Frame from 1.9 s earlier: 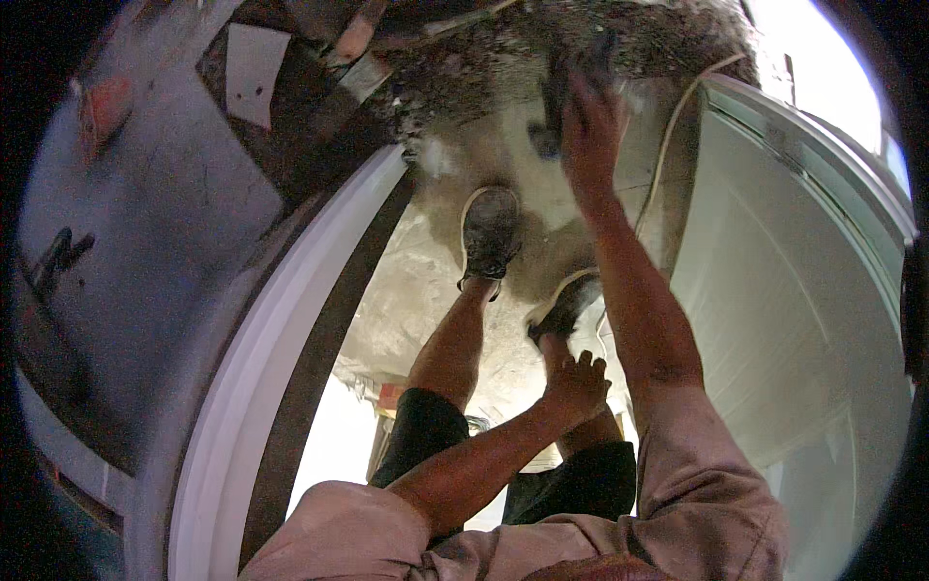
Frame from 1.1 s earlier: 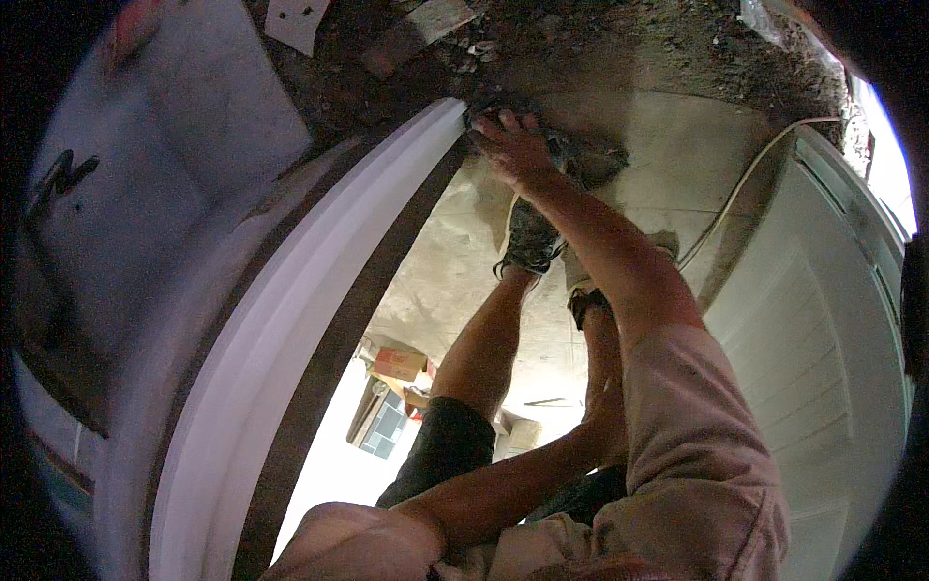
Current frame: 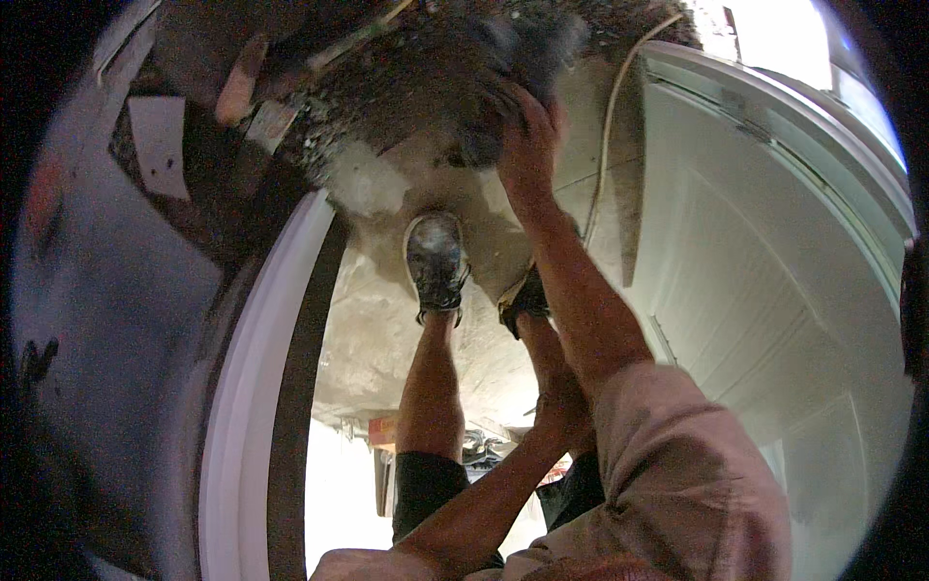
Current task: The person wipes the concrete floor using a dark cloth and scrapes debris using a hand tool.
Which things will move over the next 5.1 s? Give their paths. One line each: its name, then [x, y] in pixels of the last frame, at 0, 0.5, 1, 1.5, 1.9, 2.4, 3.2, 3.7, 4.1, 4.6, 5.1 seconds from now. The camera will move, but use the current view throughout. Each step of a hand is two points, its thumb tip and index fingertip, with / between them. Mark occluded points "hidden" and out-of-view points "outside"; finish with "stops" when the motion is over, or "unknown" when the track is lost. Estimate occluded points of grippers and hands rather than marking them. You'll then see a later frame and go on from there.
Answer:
dark cloth rag: [520, 70] [569, 21] [514, 27] outside [601, 224] [650, 268] [605, 500] [549, 521] [548, 502] [547, 548] [449, 568]
left hand: [596, 394]/[583, 375] [600, 388]/[585, 367] [585, 397]/[579, 375] [573, 386]/[572, 375] [505, 355]/[510, 340] [481, 569]/[463, 548] [336, 538]/[335, 534] [392, 553]/[385, 539] [367, 548]/[357, 543] outside/[441, 570] [461, 556]/[457, 538]
right hand: [523, 111]/[533, 86] [594, 21]/[615, 6] [530, 49]/[573, 27] outside [649, 180]/[625, 169] [709, 271]/[678, 243] [641, 528]/[645, 500] [569, 520]/[566, 517] [544, 518]/[543, 512] [545, 555]/[544, 545] [464, 571]/[462, 557]

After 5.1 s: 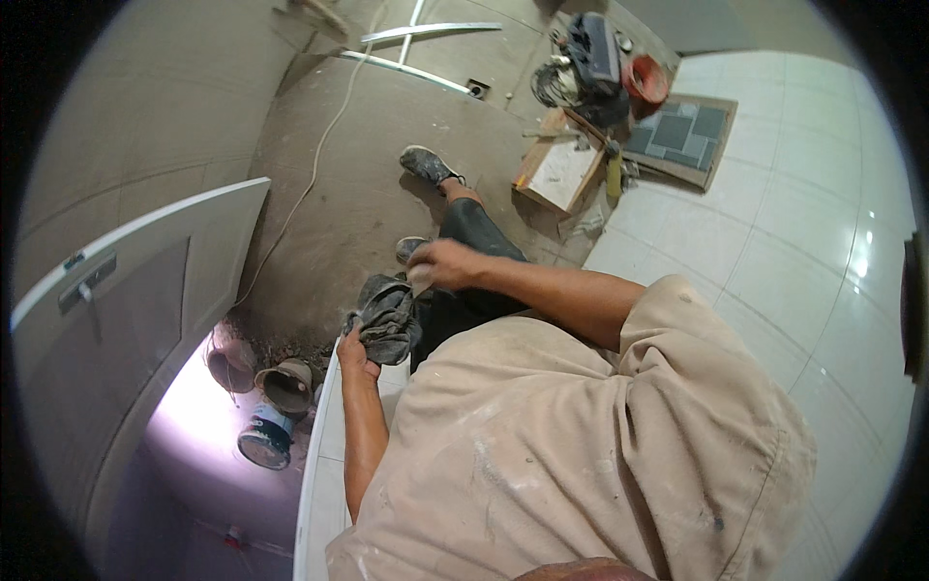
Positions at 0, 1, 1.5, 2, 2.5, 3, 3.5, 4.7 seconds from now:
dark cloth rag: [386, 317] [504, 256] [489, 277] [503, 269] [504, 264] [503, 257] [501, 255] hidden
hatchet-like hand tool: [562, 135] [558, 140] [571, 154] [444, 151] [443, 155] [407, 197] [395, 226] [386, 272]
left hand: [359, 316]/[363, 310] [500, 274]/[492, 265] [491, 283]/[486, 276] [503, 278]/[497, 270] [506, 273]/[500, 265] [507, 265]/[502, 257] [509, 264]/[505, 257] [493, 263]/[492, 259]
right hand: [419, 277]/[418, 270] [570, 140]/[569, 145] [563, 143]/[564, 145] [441, 154]/[451, 156] [435, 155]/[445, 153] [407, 199]/[413, 194] [399, 227]/[403, 222] [391, 276]/[393, 267]

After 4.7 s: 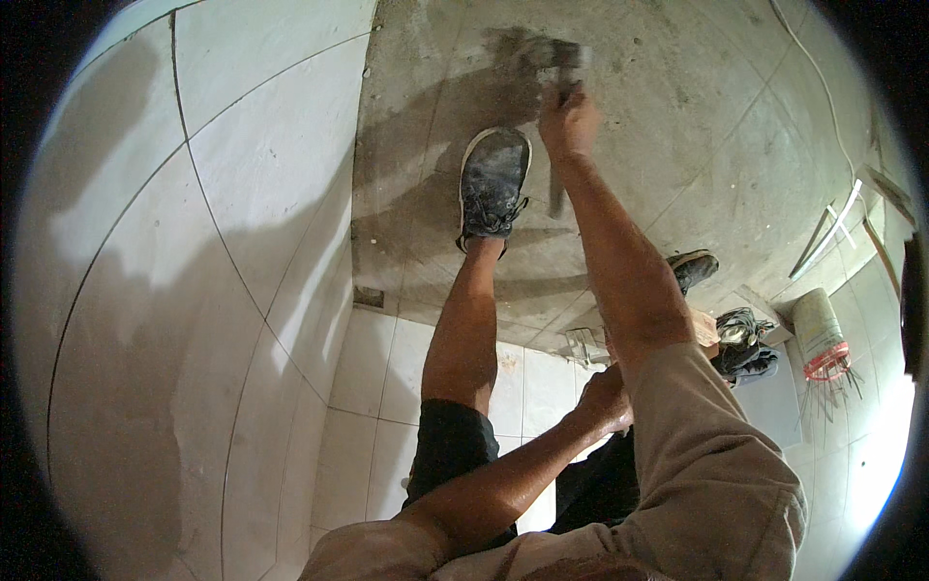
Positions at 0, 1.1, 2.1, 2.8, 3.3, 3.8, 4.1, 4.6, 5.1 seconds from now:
dark cloth rag: hidden [621, 330] [652, 335] [640, 341] [637, 356] [625, 346] [623, 347] [629, 342] [639, 329]
hatchet-like hand tool: [563, 87] [658, 49] [748, 67] [746, 170] [739, 271] [734, 236] [748, 232] [755, 177] [788, 116]
left hand: [643, 404]/[634, 379] [638, 403]/[632, 364] [648, 387]/[650, 353] [635, 373]/[638, 340] [630, 385]/[631, 358] [622, 373]/[621, 346] [619, 371]/[621, 343] [628, 367]/[624, 339] [639, 354]/[635, 328]
right hand: [537, 89]/[552, 89] [648, 50]/[649, 62] [729, 54]/[728, 63] [731, 164]/[727, 172] [728, 264]/[717, 266] [718, 226]/[710, 235] [732, 226]/[721, 231] [740, 173]/[737, 175] [769, 99]/[764, 106]

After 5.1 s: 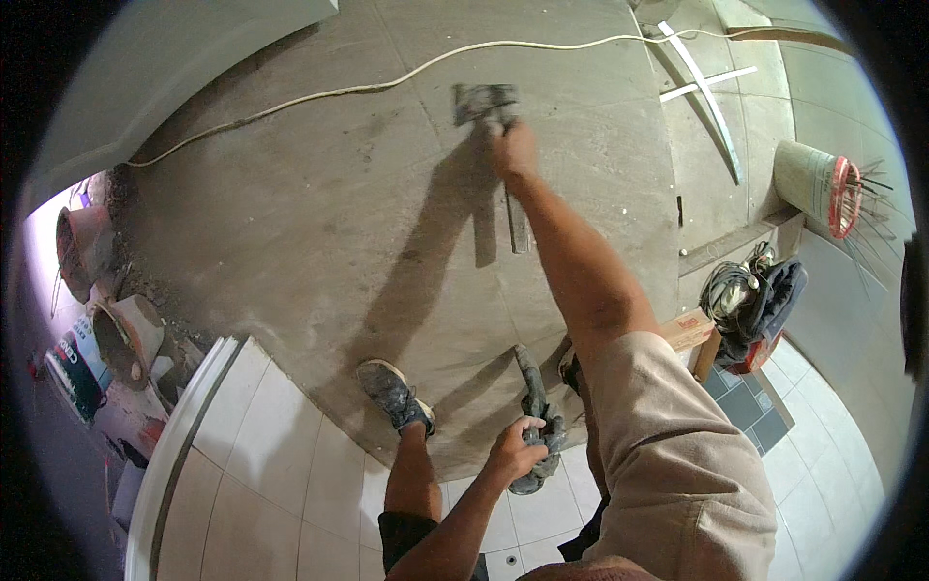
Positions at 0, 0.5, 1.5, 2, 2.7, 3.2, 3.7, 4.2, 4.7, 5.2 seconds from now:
dark cloth rag: [539, 427] [539, 432] [532, 461] [705, 537] outside hidden [762, 211] [621, 81] [589, 87] [357, 194]
hatchet-like hand tool: [501, 123] [694, 314] [657, 361] stops
left hand: [543, 448]/[540, 425] [538, 437]/[532, 433] [533, 453]/[528, 432] outside/[716, 559] unknown
right hand: [489, 126]/[503, 128] [686, 321]/[697, 311] [629, 360]/[627, 354] [716, 494]/[700, 490] [802, 533]/[799, 491] unknown

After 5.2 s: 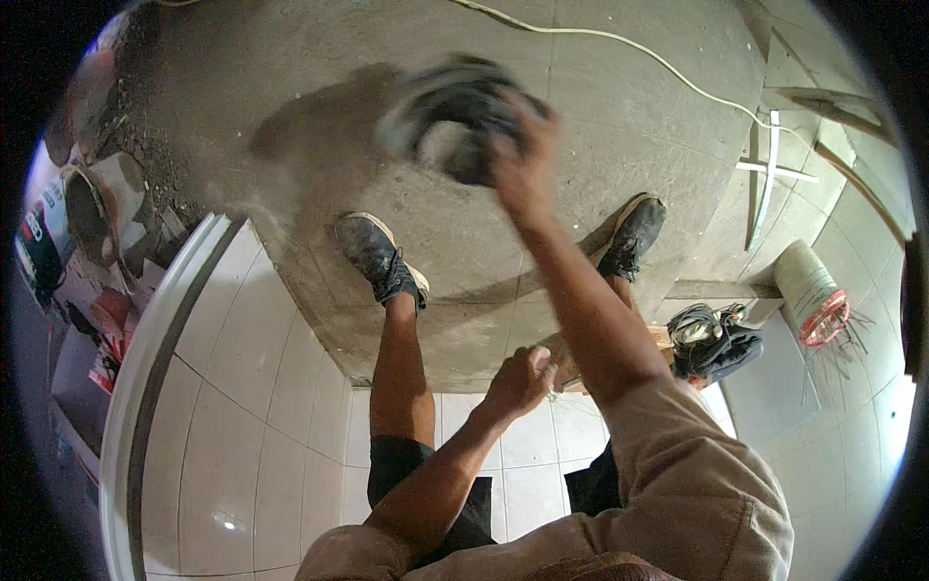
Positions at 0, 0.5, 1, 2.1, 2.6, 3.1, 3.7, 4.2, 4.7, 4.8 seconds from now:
dark cloth rag: [457, 119] [337, 114] [575, 231] [190, 69] [316, 112] [206, 60] [458, 327] [472, 354] [377, 312] [343, 307]
left hand: [553, 371]/[545, 357] [573, 412]/[572, 388] [569, 451]/[570, 420] [568, 376]/[548, 331] [524, 260]/[519, 220] [515, 313]/[509, 292] [551, 358]/[547, 330] [519, 416]/[518, 376] [511, 407]/[504, 371] [495, 426]/[489, 396]
right hand: [496, 138]/[503, 95] [340, 148]/[341, 111] [536, 215]/[565, 234] [176, 58]/[198, 38] [296, 78]/[270, 71] [191, 53]/[210, 38] [494, 320]/[481, 334] [491, 350]/[480, 360] [367, 314]/[359, 322] [340, 311]/[331, 311]

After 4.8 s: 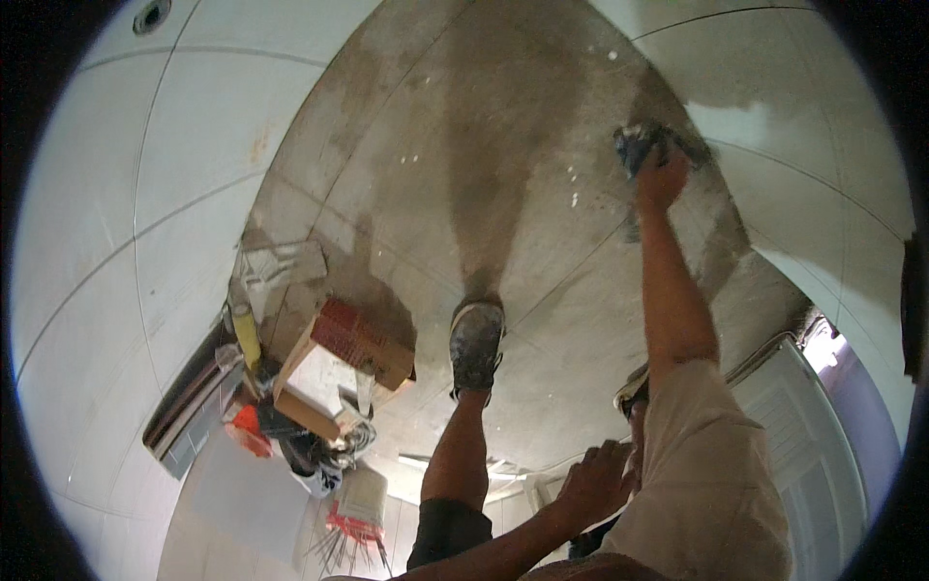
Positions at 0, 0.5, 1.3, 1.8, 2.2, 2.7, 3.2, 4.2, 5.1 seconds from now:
dark cloth rag: [649, 148] [539, 57] [724, 220] [734, 258] [555, 259] [725, 272] [733, 298] [615, 315] hidden
left hand: [629, 476]/[624, 448] [609, 470]/[601, 446] [625, 462]/[615, 443] [617, 461]/[608, 442] [593, 476]/[589, 461] [605, 471]/[596, 453] [608, 467]/[600, 448] [625, 458]/[613, 441] [617, 437]/[610, 421]
right hand: [653, 143]/[660, 133] [531, 67]/[531, 45] [712, 218]/[724, 207] [734, 254]/[742, 247] [529, 310]/[525, 286] [721, 281]/[732, 271] [723, 275]/[732, 261] [597, 331]/[608, 312] [759, 273]/[769, 266]

